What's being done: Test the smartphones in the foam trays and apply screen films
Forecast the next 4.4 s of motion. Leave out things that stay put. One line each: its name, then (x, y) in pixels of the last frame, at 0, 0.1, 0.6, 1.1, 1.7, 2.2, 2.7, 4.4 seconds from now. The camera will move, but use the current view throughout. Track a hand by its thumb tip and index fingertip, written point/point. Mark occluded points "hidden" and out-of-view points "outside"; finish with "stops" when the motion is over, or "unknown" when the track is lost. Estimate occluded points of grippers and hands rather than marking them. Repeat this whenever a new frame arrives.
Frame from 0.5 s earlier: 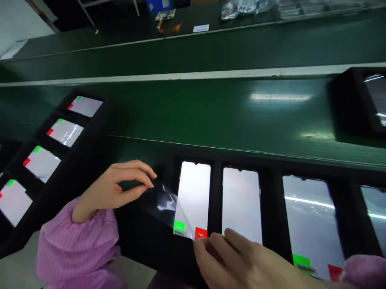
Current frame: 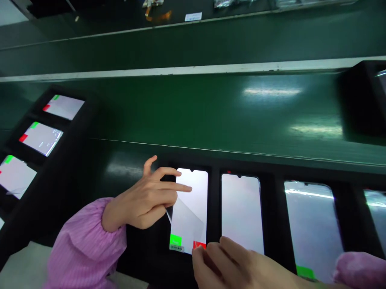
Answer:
clear screen film: (176, 221) (178, 221) (186, 220) (198, 161) (197, 171) (188, 203) stops
left hand: (156, 198)/(161, 209) (154, 193)/(160, 200) (155, 176)/(164, 170) (162, 238)/(182, 224) (142, 243)/(152, 240) (154, 267)/(165, 257) (187, 273)/(206, 278) (239, 254)/(238, 224)

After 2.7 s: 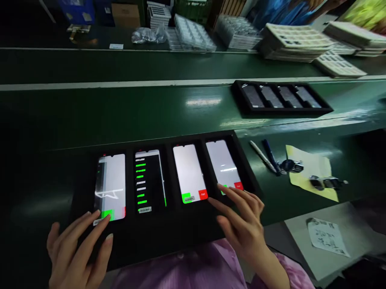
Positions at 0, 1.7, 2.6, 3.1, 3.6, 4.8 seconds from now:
left hand: (107, 233)/(109, 218) (149, 203)/(145, 183) (110, 229)/(104, 207) (140, 173)/(138, 160) unknown
right hand: (220, 208)/(208, 198) (200, 191)/(198, 172) (227, 205)/(220, 187) (197, 169)/(197, 155) (242, 180)/(231, 171) (240, 186)/(232, 178)

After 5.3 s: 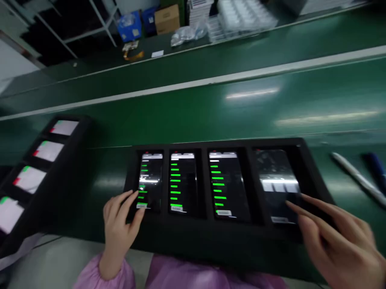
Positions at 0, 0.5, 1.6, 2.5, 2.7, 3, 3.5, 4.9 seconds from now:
left hand: (140, 205)/(137, 193) (144, 211)/(145, 197) (144, 210)/(146, 195) (179, 210)/(173, 189) (179, 217)/(174, 197) (178, 218)/(176, 200) (178, 216)/(176, 199) (179, 209)/(178, 195)
right hand: (299, 216)/(287, 199) (303, 215)/(293, 195) (245, 218)/(237, 202) (244, 215)/(235, 202) (244, 214)/(236, 202) (243, 212)/(236, 202) (241, 209)/(235, 199) (250, 232)/(238, 209)

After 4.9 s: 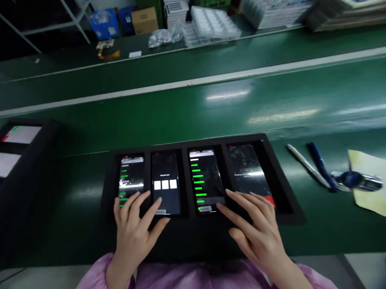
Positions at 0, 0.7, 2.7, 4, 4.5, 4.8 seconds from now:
left hand: (162, 211)/(161, 197) (113, 227)/(106, 209) unknown
right hand: (226, 223)/(216, 203) (168, 218)/(167, 202) unknown

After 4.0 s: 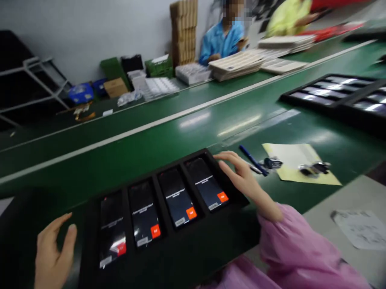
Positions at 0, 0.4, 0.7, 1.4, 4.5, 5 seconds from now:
left hand: (76, 225)/(75, 214) (130, 258)/(125, 242) (137, 246)/(130, 231) (136, 258)/(127, 241) (100, 228)/(96, 212) (106, 229)/(105, 215)
right hand: (215, 163)/(209, 158) (226, 210)/(213, 207) (227, 210)/(211, 203) (179, 241)/(175, 225) (194, 176)/(191, 173) (191, 177)/(189, 173)

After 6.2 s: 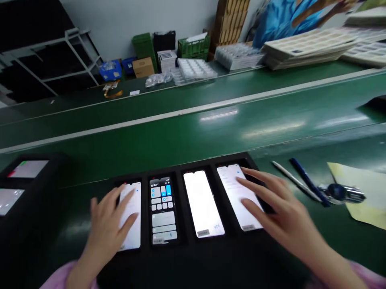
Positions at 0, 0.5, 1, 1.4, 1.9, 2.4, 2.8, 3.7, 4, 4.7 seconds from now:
black foam tray with four phones: (184, 213) (182, 163) (182, 133) stops
clear screen film: (203, 204) (196, 160) (195, 129) stops
clear screen film: (163, 210) (165, 165) (171, 133) stops
clear screen film: (130, 215) (137, 169) (149, 137) stops
clear screen film: hidden (240, 203) (240, 203) (240, 203) (240, 203) (241, 203) (242, 204) (233, 176) (236, 191) (236, 191)
clear screen film: hidden (200, 206) (200, 206) (200, 206) (200, 206) (200, 206) (200, 206) (200, 206) (200, 206) (198, 218)
left hand: (127, 217)/(128, 197) (119, 195)/(105, 181) (173, 199)/(175, 194) (186, 178)/(181, 181) (263, 249)/(265, 260) (207, 208)/(218, 213) (188, 189)/(189, 183) (191, 226)/(196, 225) outside (150, 191)/(151, 189)

